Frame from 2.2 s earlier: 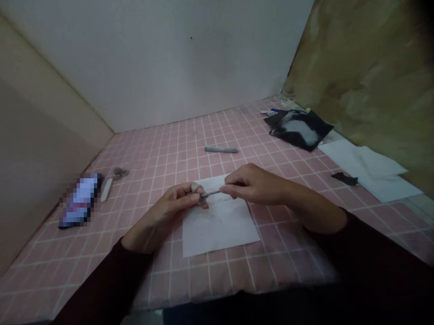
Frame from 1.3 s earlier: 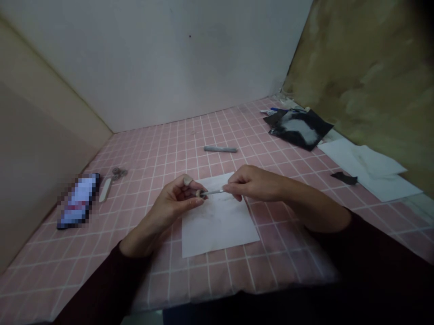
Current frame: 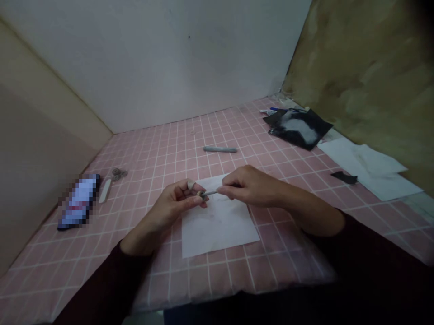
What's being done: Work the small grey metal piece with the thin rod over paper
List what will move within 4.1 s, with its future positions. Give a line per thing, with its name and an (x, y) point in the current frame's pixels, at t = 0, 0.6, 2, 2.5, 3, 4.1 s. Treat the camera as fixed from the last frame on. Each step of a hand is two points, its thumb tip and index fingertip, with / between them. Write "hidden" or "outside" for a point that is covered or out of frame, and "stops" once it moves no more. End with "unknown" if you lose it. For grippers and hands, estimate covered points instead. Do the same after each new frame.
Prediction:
right hand: (217, 191)/(238, 198) (217, 192)/(240, 196) (220, 190)/(240, 198) (219, 191)/(240, 196) (216, 193)/(231, 205) (216, 191)/(235, 198)

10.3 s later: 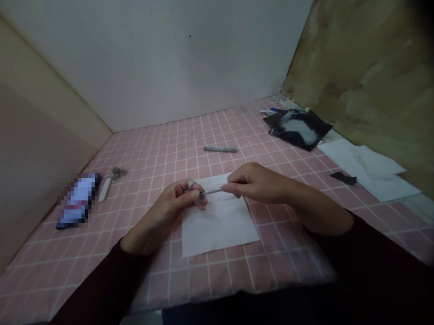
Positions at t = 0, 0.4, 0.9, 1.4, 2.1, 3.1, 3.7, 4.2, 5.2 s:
small grey metal piece: (202, 196) (202, 201) (203, 206) (203, 205) (206, 203) (204, 195) (204, 200) (201, 201) (202, 205)
thin grey rod: (214, 190) (212, 195) (211, 201) (210, 202) (211, 201) (210, 194) (208, 197) (212, 196) (210, 201)
left hand: (202, 194)/(203, 193) (203, 194)/(205, 198) (206, 199)/(206, 207) (206, 199)/(206, 204) (204, 201)/(204, 196) (204, 196)/(201, 191) (202, 196)/(204, 193) (202, 195)/(205, 199) (203, 199)/(206, 200)

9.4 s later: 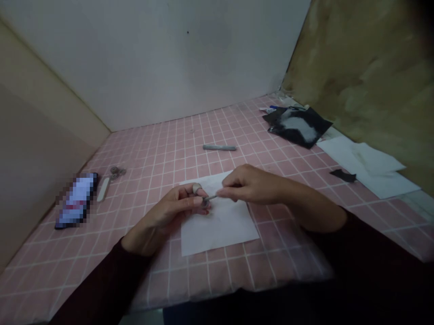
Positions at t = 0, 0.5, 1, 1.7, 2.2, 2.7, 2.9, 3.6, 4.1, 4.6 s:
small grey metal piece: (205, 201) (204, 196) (205, 195) (206, 196) (202, 191) (204, 195) (203, 195) (200, 206) (197, 200) (202, 196)
thin grey rod: (212, 197) (213, 192) (213, 190) (212, 192) (213, 189) (210, 194) (209, 193) (205, 204) (211, 195) (208, 196)
left hand: (204, 202)/(206, 197) (203, 201)/(202, 189) (204, 198)/(203, 189) (207, 198)/(207, 190) (204, 196)/(200, 188) (203, 197)/(201, 190) (201, 196)/(200, 190) (201, 202)/(202, 203) (202, 202)/(199, 197) (204, 199)/(198, 192)
right hand: (220, 195)/(241, 201) (220, 190)/(240, 200) (219, 188)/(242, 193) (218, 189)/(241, 195) (216, 190)/(236, 200) (216, 191)/(237, 200) (214, 190)/(234, 201) (211, 196)/(233, 204) (210, 199)/(233, 205) (214, 192)/(233, 203)

